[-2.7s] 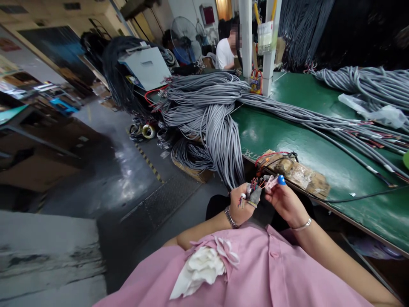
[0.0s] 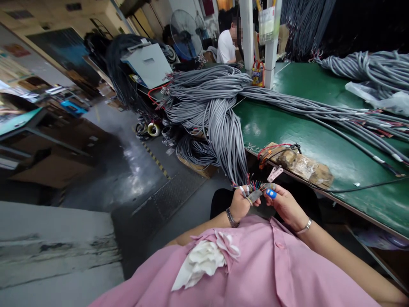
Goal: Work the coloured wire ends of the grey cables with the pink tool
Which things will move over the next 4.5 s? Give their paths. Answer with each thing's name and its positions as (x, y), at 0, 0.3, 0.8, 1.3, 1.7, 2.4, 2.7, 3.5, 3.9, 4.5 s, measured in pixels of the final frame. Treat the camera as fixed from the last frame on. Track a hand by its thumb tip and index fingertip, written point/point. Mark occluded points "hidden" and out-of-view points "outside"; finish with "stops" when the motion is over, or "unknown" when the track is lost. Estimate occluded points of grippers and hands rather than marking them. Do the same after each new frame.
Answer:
grey cables with coloured wire ends: (252, 192) (253, 193) (232, 192) (259, 209) (211, 198) (231, 191) (241, 192) (254, 196) (250, 189) (254, 191)
left hand: (261, 192)/(260, 200) (261, 195)/(263, 195) (244, 192)/(249, 196) unknown
right hand: (268, 193)/(267, 192) (273, 192)/(271, 192) (282, 202)/(280, 195) (270, 208)/(266, 203) (259, 206)/(256, 201) (259, 204)/(254, 203) (257, 211)/(251, 208) (264, 194)/(266, 195) (267, 194)/(268, 196) (265, 188)/(265, 189)

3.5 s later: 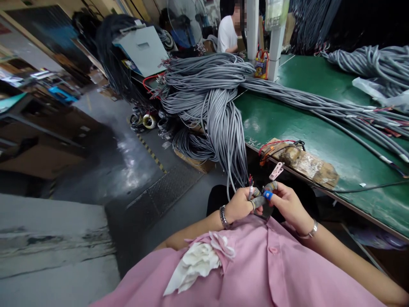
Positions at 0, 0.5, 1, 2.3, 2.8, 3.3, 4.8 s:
grey cables with coloured wire ends: (255, 194) (251, 186) (255, 189) (250, 188) (252, 189) (252, 190) (259, 184)
left hand: (268, 200)/(263, 205) (261, 183)/(261, 192) (269, 192)/(264, 199) (260, 185)/(259, 193) (264, 189)/(260, 197) (264, 190)/(261, 199) (271, 184)/(266, 191)
right hand: (266, 193)/(267, 194) (269, 192)/(270, 194) (267, 186)/(266, 187) (266, 187)/(265, 185) (270, 187)/(270, 189) (270, 185)/(267, 187) (290, 165)/(273, 170)

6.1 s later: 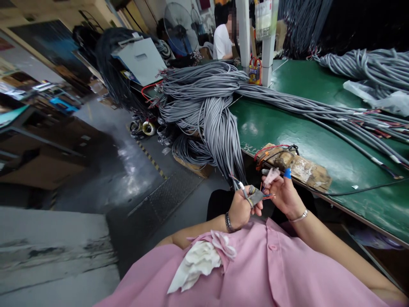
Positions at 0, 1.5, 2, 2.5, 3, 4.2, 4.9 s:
left hand: (262, 192)/(259, 200) (259, 190)/(258, 198) (262, 189)/(259, 196) (266, 202)/(260, 207) (262, 193)/(261, 201) (259, 196)/(257, 205) (254, 192)/(254, 199)
right hand: (286, 169)/(269, 176) (278, 172)/(269, 179) (278, 172)/(270, 175) (263, 195)/(264, 197) (266, 196)/(265, 195) (259, 193)/(260, 194) (266, 190)/(264, 193)

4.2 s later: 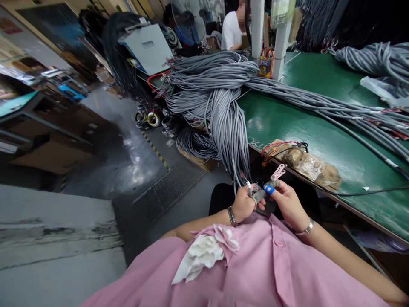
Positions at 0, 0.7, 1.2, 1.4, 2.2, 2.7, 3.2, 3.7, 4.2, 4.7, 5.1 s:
grey cables with coloured wire ends: (255, 192) (252, 189) (254, 191) (253, 189) (260, 182) (260, 186) (259, 182) (260, 185) (255, 185) (259, 184) (257, 192)
left hand: (266, 192)/(263, 200) (261, 188)/(260, 195) (265, 190)/(263, 197) (263, 188)/(260, 194) (275, 186)/(270, 189) (276, 190)/(268, 196) (273, 184)/(267, 191) (275, 186)/(268, 195) (266, 184)/(263, 191) (271, 183)/(266, 191) (269, 192)/(263, 198)
right hand: (266, 188)/(267, 190) (274, 186)/(271, 190) (268, 190)/(270, 193) (269, 191)/(271, 194) (291, 168)/(274, 173) (294, 167)/(276, 174) (288, 172)/(281, 178) (291, 168)/(277, 172) (287, 168)/(277, 173) (286, 169)/(277, 169) (279, 181)/(273, 188)

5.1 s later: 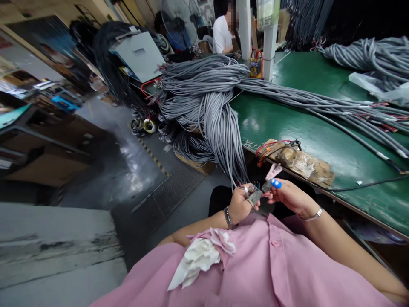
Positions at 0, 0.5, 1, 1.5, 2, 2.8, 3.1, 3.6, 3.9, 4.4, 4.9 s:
grey cables with coloured wire ends: (252, 193) (248, 190) (253, 184) (251, 189) (256, 196) (255, 195) (249, 190) (253, 195) stops
left hand: (263, 193)/(258, 199) (259, 189)/(255, 196) (265, 183)/(260, 191) (263, 187)/(258, 196) (269, 201)/(262, 205) (268, 200)/(266, 209) (259, 188)/(263, 198) (266, 195)/(264, 207) (262, 192)/(261, 200) stops
right hand: (272, 181)/(267, 189) (279, 175)/(271, 179) (283, 166)/(270, 173) (289, 167)/(270, 175) (265, 194)/(265, 195) (263, 191)/(265, 194) (266, 188)/(269, 192) (265, 187)/(265, 191) (274, 184)/(268, 192) (263, 190)/(265, 193) (263, 188)/(264, 192)

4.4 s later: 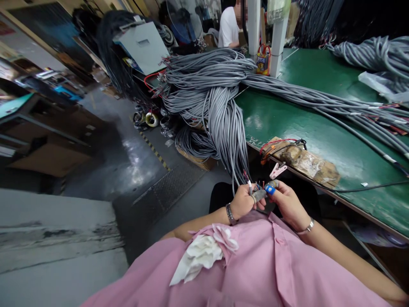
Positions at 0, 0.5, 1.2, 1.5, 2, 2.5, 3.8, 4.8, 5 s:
grey cables with coloured wire ends: (256, 191) (256, 190) (253, 188) (251, 187) (251, 183) (259, 182) stops
left hand: (267, 192)/(264, 201) (267, 190)/(265, 199) (263, 187)/(262, 195) (261, 186)/(260, 192) (264, 184)/(262, 190) (273, 184)/(269, 191) (270, 183)/(265, 191) stops
right hand: (267, 188)/(268, 190) (267, 185)/(268, 190) (268, 188)/(269, 190) (267, 190)/(268, 193) (288, 175)/(274, 180) (286, 165)/(276, 171) (289, 166)/(275, 171) (287, 164)/(276, 167) (291, 164)/(275, 170)

